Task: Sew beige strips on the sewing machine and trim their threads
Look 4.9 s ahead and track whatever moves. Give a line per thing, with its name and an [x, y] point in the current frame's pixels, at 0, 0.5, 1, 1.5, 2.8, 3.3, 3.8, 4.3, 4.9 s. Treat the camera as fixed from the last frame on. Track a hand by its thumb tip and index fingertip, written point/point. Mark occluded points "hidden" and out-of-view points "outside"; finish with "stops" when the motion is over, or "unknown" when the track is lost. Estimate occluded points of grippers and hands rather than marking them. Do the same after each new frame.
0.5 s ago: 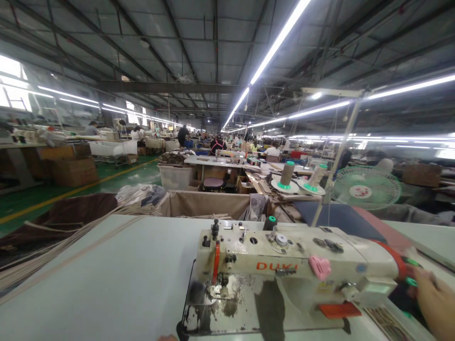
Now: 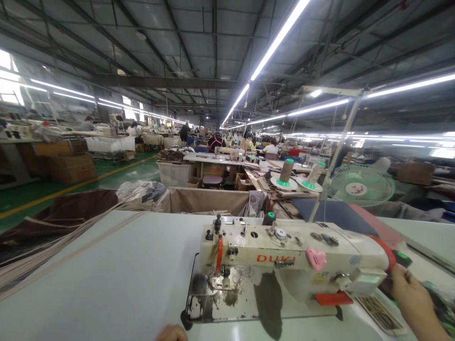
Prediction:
metal thread snips: hidden [390, 263] [211, 313] [207, 295] outside [168, 338] outside outside outside

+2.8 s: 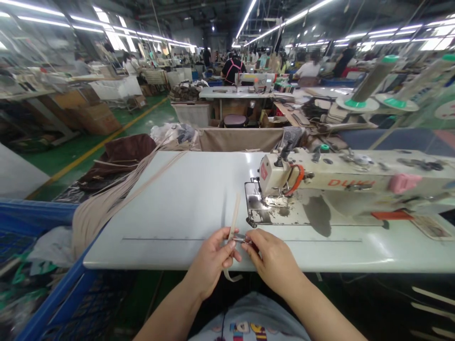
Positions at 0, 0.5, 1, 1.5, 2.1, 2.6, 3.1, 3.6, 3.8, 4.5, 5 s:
beige fabric strip: [229, 248] [228, 241] [231, 245] [232, 247] [233, 247] [235, 249] [259, 252] [277, 240] [275, 239] [271, 230] [268, 221]
metal thread snips: [243, 241] [250, 233] [245, 235] [247, 237] [250, 239] [259, 233] [277, 273] [293, 264] [290, 263] [279, 252] [273, 246]
left hand: [239, 240]/[241, 232] [239, 240]/[237, 232] [238, 240]/[240, 250] [241, 242]/[241, 253] [240, 243]/[243, 251] [242, 243]/[246, 235] [250, 230]/[258, 230] [226, 223]/[219, 206] [248, 234]/[245, 209] [257, 226]/[250, 202] [256, 217]/[261, 204]
right hand: [246, 242]/[247, 245] [251, 235]/[252, 235] [246, 237]/[249, 242] [249, 238]/[251, 243] [248, 240]/[254, 250] [257, 236]/[262, 244] [260, 267]/[262, 282] [285, 259]/[277, 238] [281, 257]/[273, 236] [275, 248]/[270, 228] [272, 243]/[268, 226]

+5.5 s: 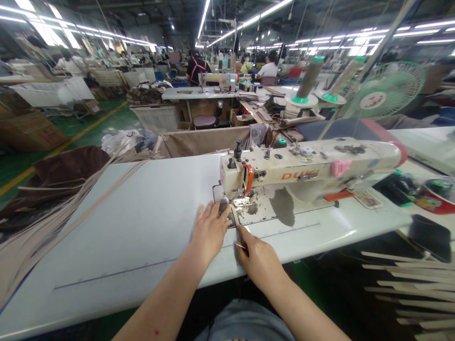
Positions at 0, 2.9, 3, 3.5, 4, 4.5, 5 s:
beige fabric strip: [237, 220] [209, 213] [210, 215] [207, 229] [202, 248] [200, 254] [200, 279]
metal thread snips: [242, 247] [247, 248] [247, 248] [247, 249] [209, 241] [204, 241] [206, 244]
left hand: [225, 220]/[231, 205] [180, 213]/[186, 207] [180, 216]/[185, 209] [180, 246]/[182, 232] [187, 260]/[190, 241] [188, 266]/[191, 245] [185, 260]/[197, 251]

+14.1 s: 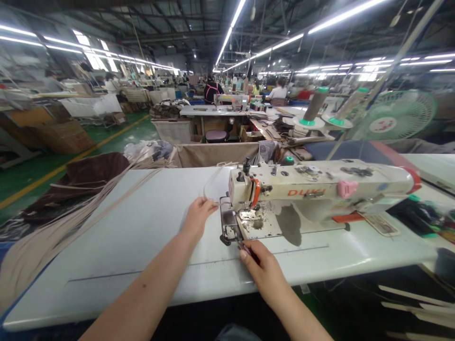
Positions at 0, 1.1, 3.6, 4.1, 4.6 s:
beige fabric strip: [217, 185] [192, 204] hidden [234, 207] [236, 215]
metal thread snips: [248, 251] [235, 242] hidden [246, 255] [245, 260]
left hand: [214, 197]/[212, 202] [173, 235]/[180, 242] [154, 194]/[144, 188] [164, 305]/[164, 263] outside
right hand: [241, 249]/[239, 248] [238, 241]/[233, 233] unknown

